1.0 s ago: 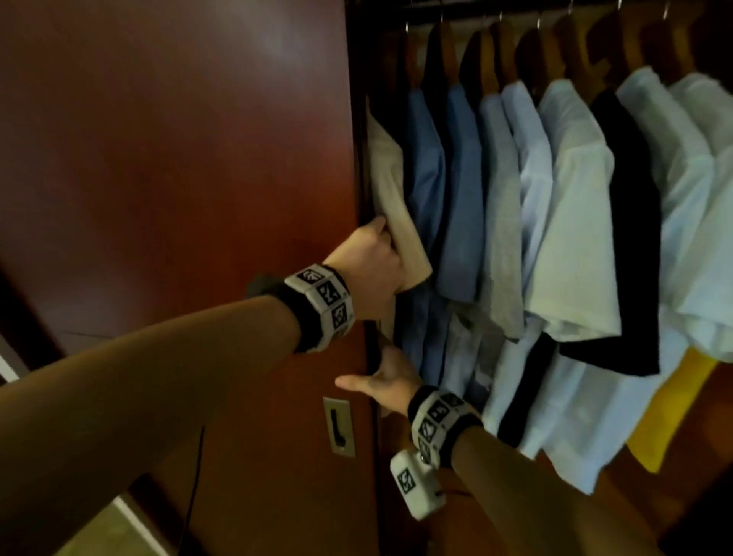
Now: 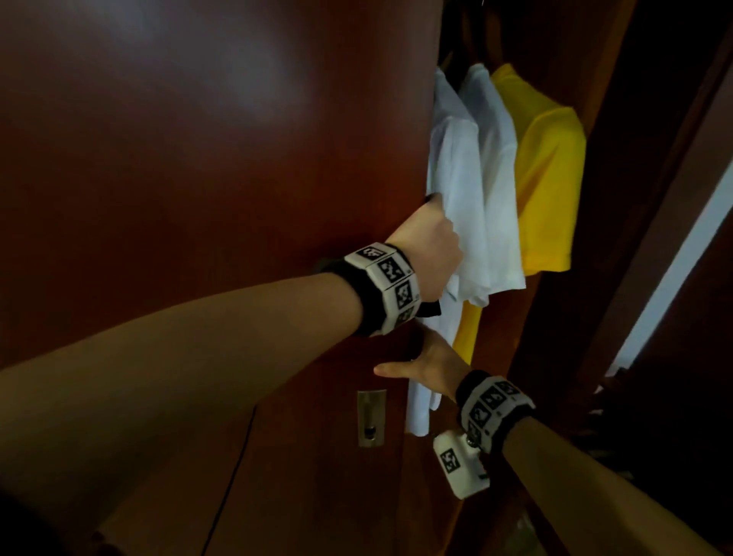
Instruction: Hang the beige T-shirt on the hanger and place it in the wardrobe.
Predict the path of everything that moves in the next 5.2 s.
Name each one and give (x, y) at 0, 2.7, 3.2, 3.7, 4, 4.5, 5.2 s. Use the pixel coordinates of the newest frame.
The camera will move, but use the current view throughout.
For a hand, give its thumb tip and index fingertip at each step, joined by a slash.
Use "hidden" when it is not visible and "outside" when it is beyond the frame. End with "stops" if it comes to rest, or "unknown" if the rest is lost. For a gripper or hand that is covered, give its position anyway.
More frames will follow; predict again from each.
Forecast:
dark red sliding wardrobe door: (229, 229) outside outside outside stops
wooden hanger with metal clips: hidden (86, 59) (86, 59) (86, 59) (76, 49) (168, 55) (78, 4)
left hand: (448, 274)/(421, 271) (25, 207)/(57, 187) (20, 212)/(58, 182) outside/(8, 173) outside outside outside

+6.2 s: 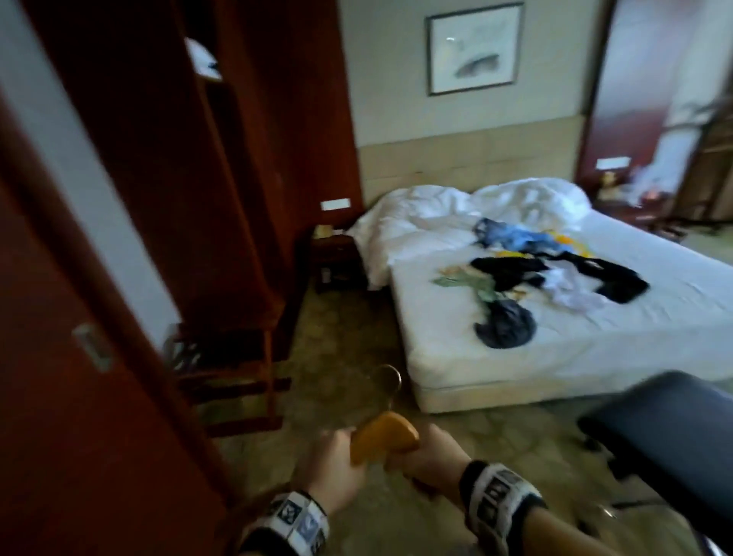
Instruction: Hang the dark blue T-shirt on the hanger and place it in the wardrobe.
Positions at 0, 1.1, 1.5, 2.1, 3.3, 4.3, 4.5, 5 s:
wooden hanger with metal clips: (384, 436) (547, 272) (556, 263) (560, 275) (538, 165) (551, 132) (542, 133) (542, 137)
dark blue T-shirt: (505, 324) (505, 324) (505, 324) (519, 335) (516, 203) (525, 196) stops
left hand: (370, 459)/(369, 454) (533, 290)/(531, 288) (544, 277)/(544, 277) (519, 302)/(516, 298) (522, 156)/(517, 161) (529, 143)/(531, 143) (536, 146)/(537, 143) (529, 165)/(520, 165)
right hand: (387, 468)/(405, 468) (551, 304)/(555, 304) (555, 285)/(558, 289) (552, 289)/(559, 293) (532, 172)/(533, 169) (547, 141)/(545, 139) (536, 139)/(535, 138) (537, 144)/(538, 141)

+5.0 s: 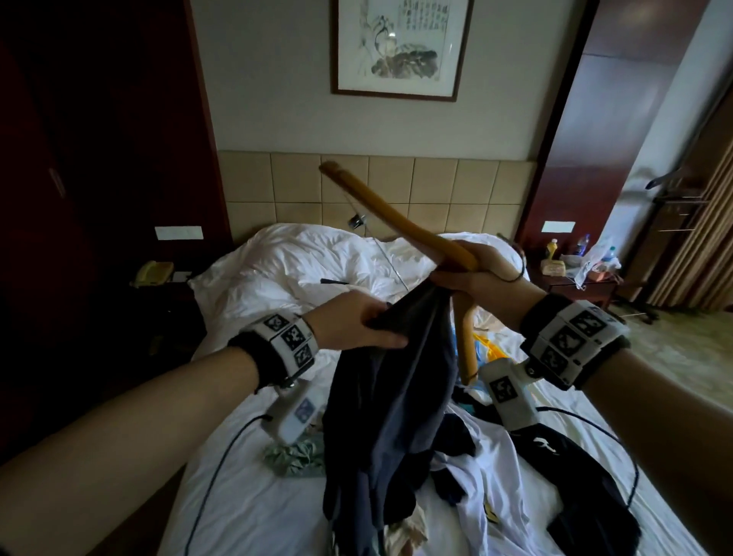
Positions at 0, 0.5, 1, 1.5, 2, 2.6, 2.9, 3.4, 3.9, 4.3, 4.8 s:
wooden hanger with metal clips: (452, 254) (491, 280) (511, 327) (577, 229) (525, 258) (502, 345) (484, 376) (481, 379) (469, 326) (447, 287) (396, 272)
dark blue T-shirt: (389, 407) (386, 407) (399, 424) (367, 431) (365, 441) (384, 440) (388, 452) (413, 468) (427, 484) (403, 442) (395, 423)
left hand: (407, 343)/(380, 336) (325, 345)/(316, 343) (349, 343)/(330, 332) (375, 349)/(357, 339) (365, 342)/(349, 342) (303, 339)/(307, 334) (295, 315)/(326, 324) (347, 348)/(369, 346) (415, 357)/(409, 341) (394, 319)/(387, 308) (354, 312)/(347, 307)
right hand: (436, 277)/(439, 268) (482, 302)/(490, 298) (504, 348)/(511, 347) (555, 252)/(551, 235) (504, 271)/(491, 252) (489, 360)/(477, 362) (482, 390)/(471, 384) (446, 388)/(450, 391) (452, 352)/(458, 352) (512, 359)/(503, 348) (486, 342)/(476, 323)

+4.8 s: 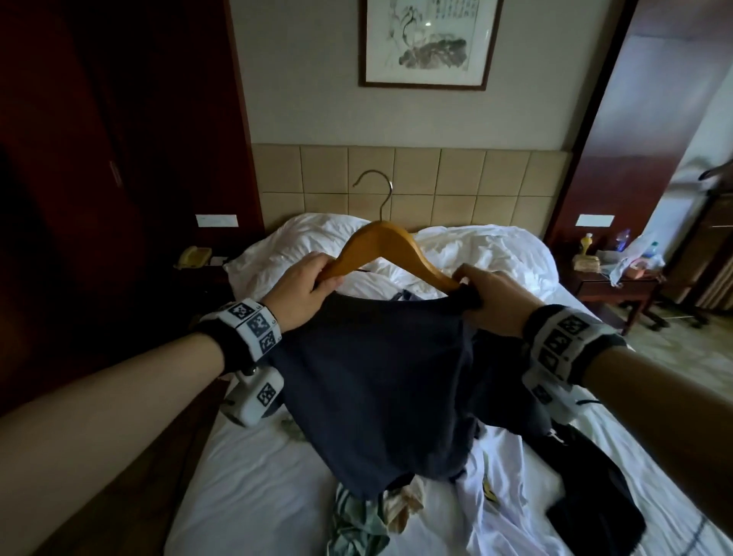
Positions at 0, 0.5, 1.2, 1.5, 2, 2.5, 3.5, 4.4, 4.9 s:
wooden hanger with metal clips: (381, 243) (239, 289) hidden hidden hidden hidden hidden hidden hidden
dark blue T-shirt: (384, 384) (313, 420) outside hidden hidden hidden hidden hidden hidden
left hand: (343, 277)/(338, 273) (209, 316)/(202, 297) unknown
right hand: (462, 309)/(454, 292) (314, 358)/(324, 353) unknown

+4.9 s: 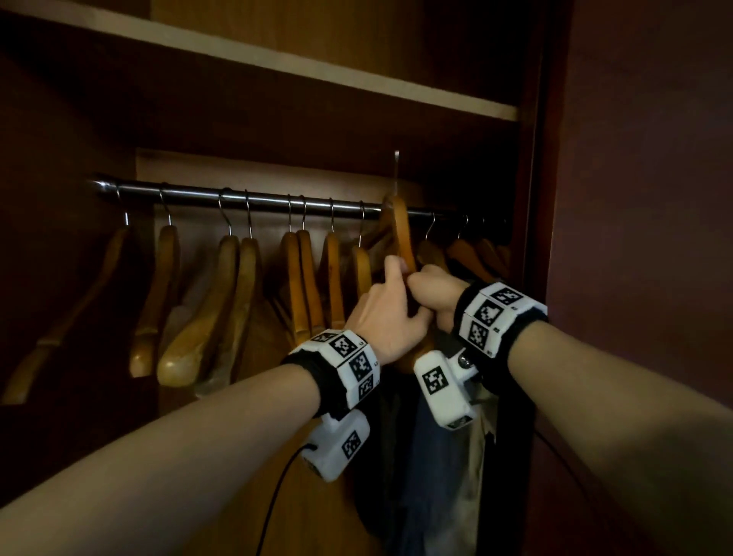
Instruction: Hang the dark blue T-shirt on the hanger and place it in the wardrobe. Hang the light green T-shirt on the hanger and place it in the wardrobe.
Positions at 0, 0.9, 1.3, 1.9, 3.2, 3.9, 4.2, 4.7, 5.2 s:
wide wooden hanger with wooden bar: (399, 235) outside hidden hidden hidden hidden hidden hidden hidden
left hand: (428, 305)/(411, 275) outside/(724, 440) unknown

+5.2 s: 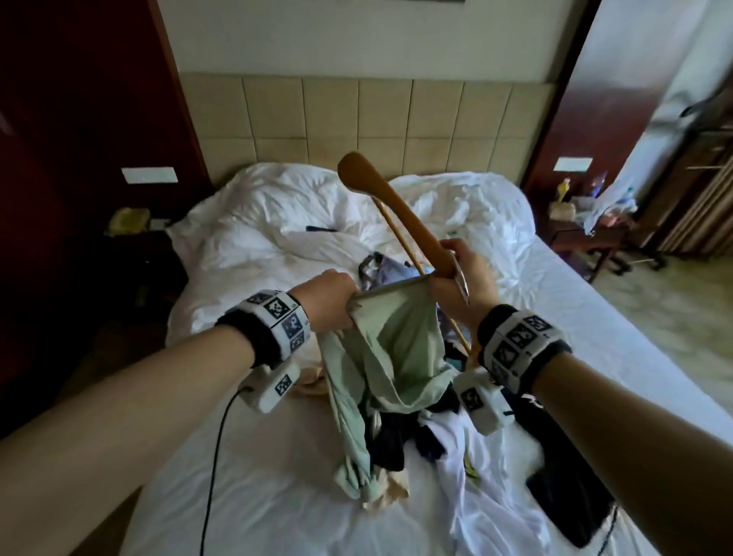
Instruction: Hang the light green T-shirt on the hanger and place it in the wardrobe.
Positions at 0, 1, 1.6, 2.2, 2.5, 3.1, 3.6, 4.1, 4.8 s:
wide wooden hanger with wooden bar: (438, 258) (495, 166) (608, 200) (483, 236) (491, 201) (462, 210) (458, 181) (525, 199) (591, 158)
light green T-shirt: (387, 355) (435, 329) (475, 344) (406, 371) (410, 342) (380, 353) (389, 353) (417, 346) (370, 358)
left hand: (352, 316)/(343, 319) (404, 384)/(400, 328) (416, 247)/(428, 234) (455, 231)/(457, 206) (405, 322)/(402, 312) (423, 226)/(430, 227) (393, 288)/(389, 283) (339, 284)/(360, 284) (372, 241)/(380, 237)
right hand: (429, 274)/(429, 249) (477, 198)/(470, 177) (596, 227)/(589, 212) (459, 271)/(471, 268) (471, 230)/(471, 213) (434, 220)/(448, 210) (441, 200)/(444, 184) (503, 217)/(507, 208) (573, 206)/(574, 185)

